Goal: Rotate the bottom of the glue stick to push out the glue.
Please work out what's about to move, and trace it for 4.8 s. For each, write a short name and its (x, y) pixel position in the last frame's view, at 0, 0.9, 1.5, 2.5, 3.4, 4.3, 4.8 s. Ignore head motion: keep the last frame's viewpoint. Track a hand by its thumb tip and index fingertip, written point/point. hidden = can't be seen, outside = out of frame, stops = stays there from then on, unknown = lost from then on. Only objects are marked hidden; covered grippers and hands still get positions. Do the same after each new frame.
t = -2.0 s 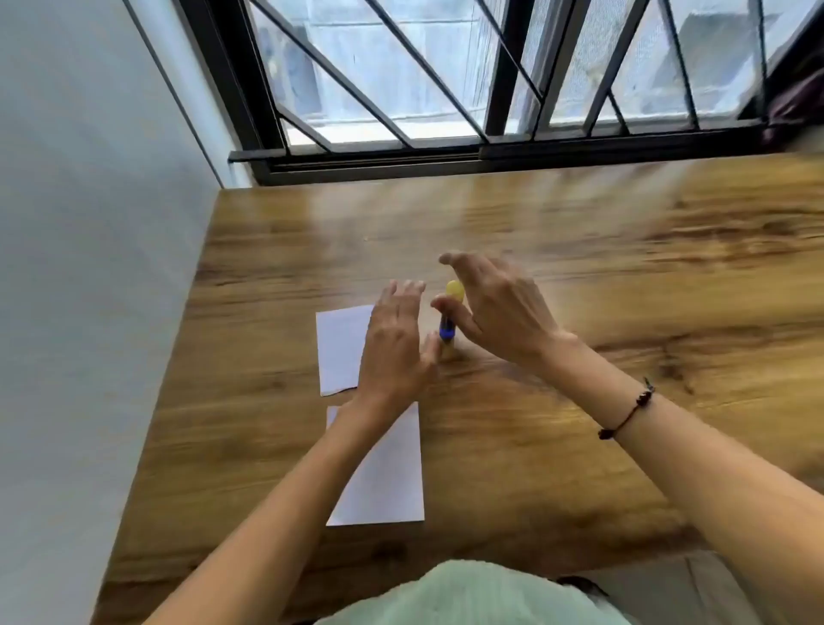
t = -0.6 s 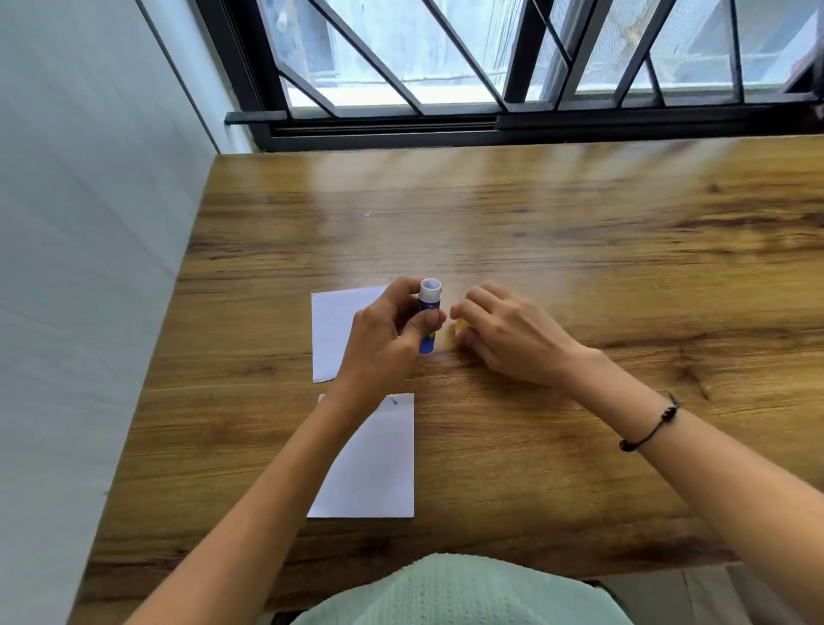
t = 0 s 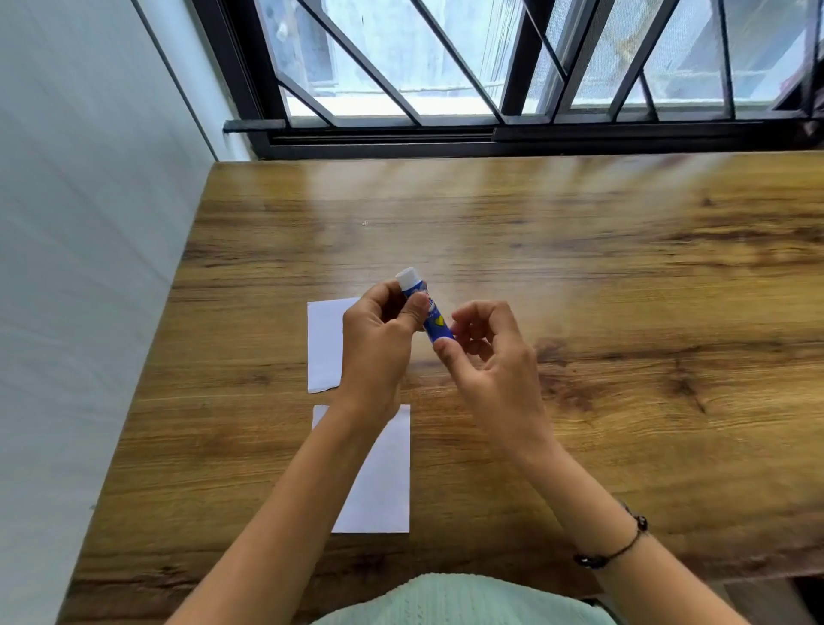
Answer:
blue glue stick: (427, 309) (421, 310) (416, 317) (410, 326) (415, 333) stops
left hand: (424, 292)/(427, 279) (412, 297)/(418, 281) (411, 305)/(419, 289) (403, 318)/(414, 300) (410, 326)/(422, 306) (405, 331)/(416, 308) (406, 332)/(414, 308)
right hand: (433, 342)/(452, 317) (430, 344)/(429, 331) (434, 341)/(418, 346) (418, 361)/(409, 348) (436, 346)/(394, 363) (434, 347)/(400, 369) (429, 356)/(402, 362)

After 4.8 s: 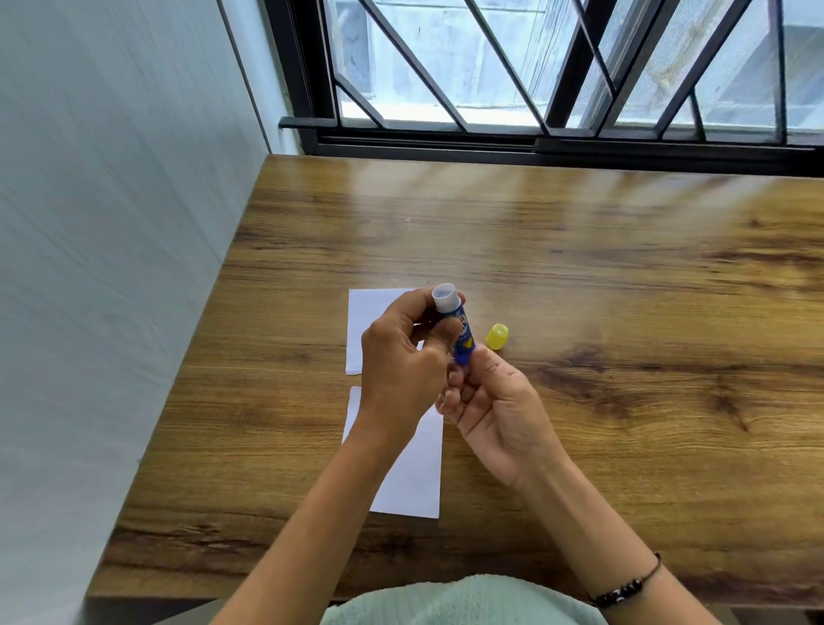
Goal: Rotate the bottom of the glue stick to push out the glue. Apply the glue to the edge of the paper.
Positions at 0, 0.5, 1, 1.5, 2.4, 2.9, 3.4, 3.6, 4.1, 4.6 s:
blue glue stick: (456, 323) (457, 326) (456, 326) (449, 326) (452, 328) (478, 330) (462, 264) (449, 239) (432, 247) (428, 249)
plain white paper sheet: (366, 321) (366, 321) (366, 321) (366, 321) (366, 321) (366, 321) (397, 319) (402, 316) stops
left hand: (453, 318)/(464, 294) (450, 322)/(464, 299) (448, 321)/(465, 299) (443, 322)/(457, 298) (444, 316)/(457, 298) (450, 336)/(469, 332) (406, 342)/(412, 295) (419, 338)/(415, 291) (424, 337)/(416, 283) (425, 337)/(417, 282)
right hand: (472, 344)/(444, 349) (464, 349)/(444, 348) (459, 352)/(447, 342) (461, 346)/(441, 334) (483, 336)/(448, 376) (472, 332)/(484, 327) (444, 268)/(458, 256) (436, 243)/(447, 235) (420, 251)/(433, 240) (416, 255)/(430, 241)

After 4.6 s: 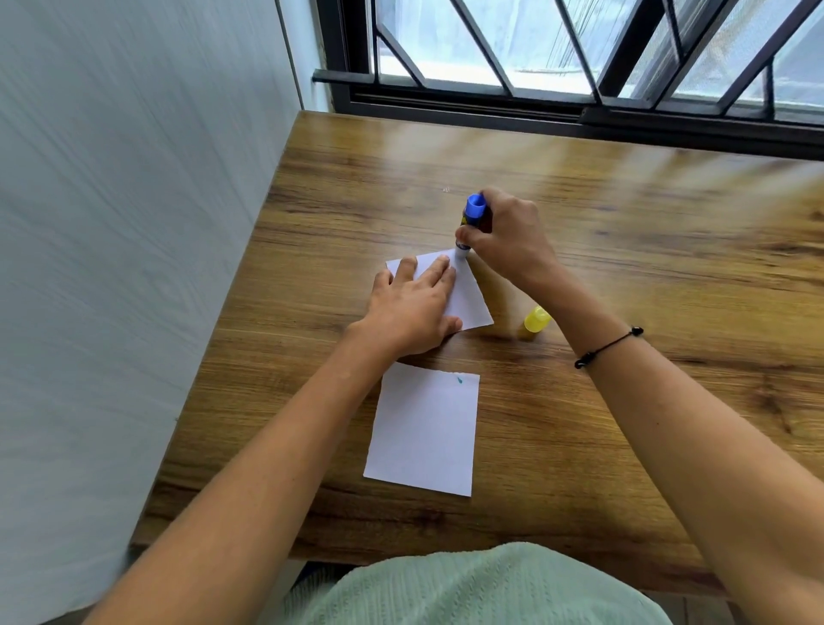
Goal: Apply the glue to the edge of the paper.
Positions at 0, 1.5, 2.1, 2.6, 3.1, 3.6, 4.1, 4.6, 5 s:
blue glue stick: (470, 223) (516, 255) (480, 226) (472, 232) (500, 267) (511, 253) (493, 241) (476, 241) (486, 264)
plain white paper sheet: (442, 292) (454, 286) (449, 298) (448, 298) (448, 298) (432, 302) (443, 315) stops
left hand: (461, 314)/(455, 257) (429, 287)/(424, 271) (463, 301)/(445, 279) (463, 303)/(444, 279) (462, 302)/(439, 276) (456, 287)/(424, 281) (449, 307)/(444, 278) (451, 307)/(452, 278) (452, 303)/(444, 279)
right hand: (458, 228)/(473, 214) (501, 258)/(518, 248) (469, 231)/(485, 221) (462, 239)/(475, 224) (491, 274)/(503, 259) (497, 259)/(511, 245) (480, 244)/(498, 232) (463, 243)/(480, 232) (475, 271)/(490, 257)

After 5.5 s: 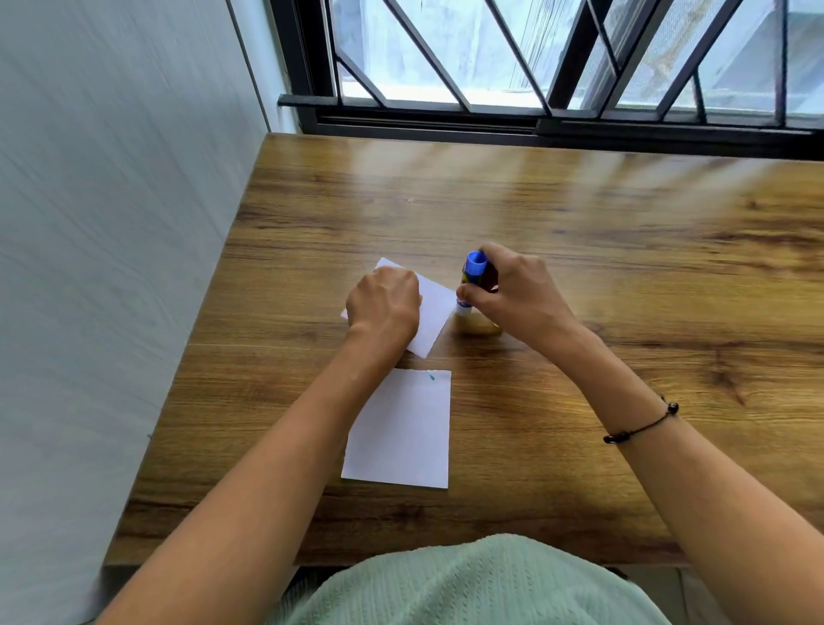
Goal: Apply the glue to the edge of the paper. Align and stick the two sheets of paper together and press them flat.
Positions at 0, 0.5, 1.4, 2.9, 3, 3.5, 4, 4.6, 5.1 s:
blue glue stick: (471, 280) (459, 252) (458, 275) (480, 263) stops
plain white paper sheet: (406, 307) (410, 315) (414, 319) (405, 314) (405, 314) (405, 314) (405, 314) (405, 314) (392, 389)
white paper sheet with a small green mark: (399, 425) (399, 425) (399, 425) (399, 425) (399, 425) (399, 425) (397, 427) (465, 418) (479, 375)
left hand: (409, 286)/(394, 287) (431, 309)/(430, 277) (436, 307)/(425, 277) (424, 301)/(416, 294) (424, 301)/(416, 295) (423, 306)/(415, 301) (425, 306)/(416, 299) (412, 331)/(410, 319) (420, 367)/(426, 344)
right hand: (459, 285)/(473, 270) (447, 255)/(463, 247) (446, 283)/(460, 269) (475, 281)/(476, 259) (474, 279)/(475, 257) (495, 277)/(511, 251) (411, 378)/(424, 347) (486, 346)/(483, 356) (507, 306)/(499, 320)

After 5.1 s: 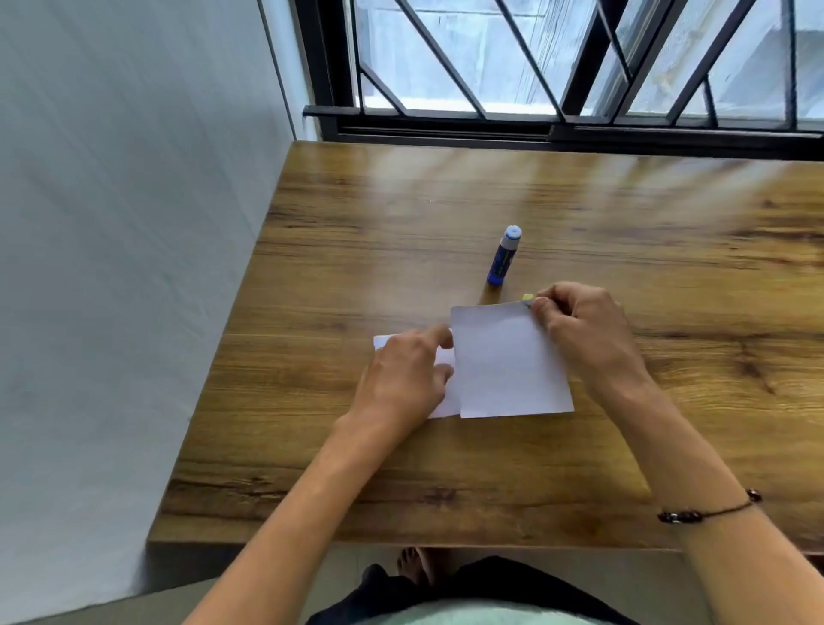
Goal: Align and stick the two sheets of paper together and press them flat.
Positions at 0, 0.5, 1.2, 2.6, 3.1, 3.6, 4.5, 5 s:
plain white paper sheet: (422, 375) (378, 352) (460, 436) stops
white paper sheet with a small green mark: (509, 361) (442, 352) (436, 368) (450, 357) (443, 357) (444, 362) (440, 370) (438, 372)
left hand: (449, 354)/(454, 332) (392, 350)/(399, 368) (382, 318)/(393, 305) (390, 365)/(385, 330) (388, 366)/(379, 326) (389, 365)/(381, 323) (392, 365)/(383, 328) (409, 394)/(384, 344)
right hand: (534, 294)/(526, 308) (480, 296)/(477, 306) (472, 349)/(476, 358) (476, 326)/(481, 326) (470, 330)/(473, 330) (469, 332)/(472, 332) (472, 342)/(468, 329) (475, 351)/(480, 323)

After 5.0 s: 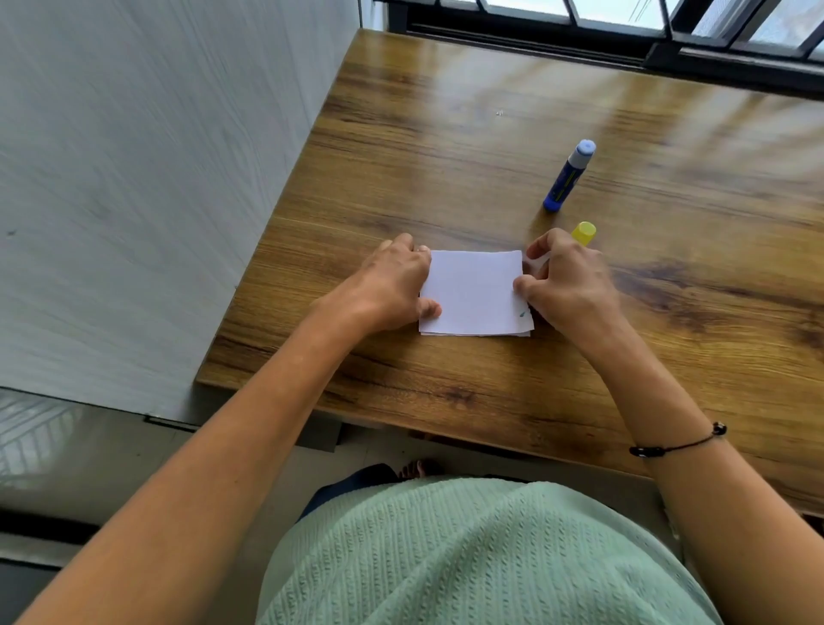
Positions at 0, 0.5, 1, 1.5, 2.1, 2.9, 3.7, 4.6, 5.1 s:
plain white paper sheet: (515, 335) (475, 296) (486, 289) (477, 293) (477, 293) (477, 293) (478, 290) (464, 311) (478, 276)
white paper sheet with a small green mark: (474, 292) (476, 292) (490, 287) (478, 290) (478, 290) (478, 290) (478, 287) (464, 308) (478, 273)
left hand: (444, 303)/(426, 252) (446, 303)/(428, 247) (434, 296)/(432, 246) (456, 317)/(427, 242) (461, 318)/(426, 243) (438, 301)/(450, 249) (514, 254)/(495, 224) (525, 258)/(510, 263) (520, 206)/(513, 217)
right hand: (517, 272)/(527, 245) (515, 264)/(520, 242) (409, 277)/(425, 231) (441, 274)/(484, 222) (477, 286)/(527, 233) (478, 285)/(505, 232) (498, 309)/(545, 260) (517, 281)/(516, 275) (506, 214)/(510, 234)

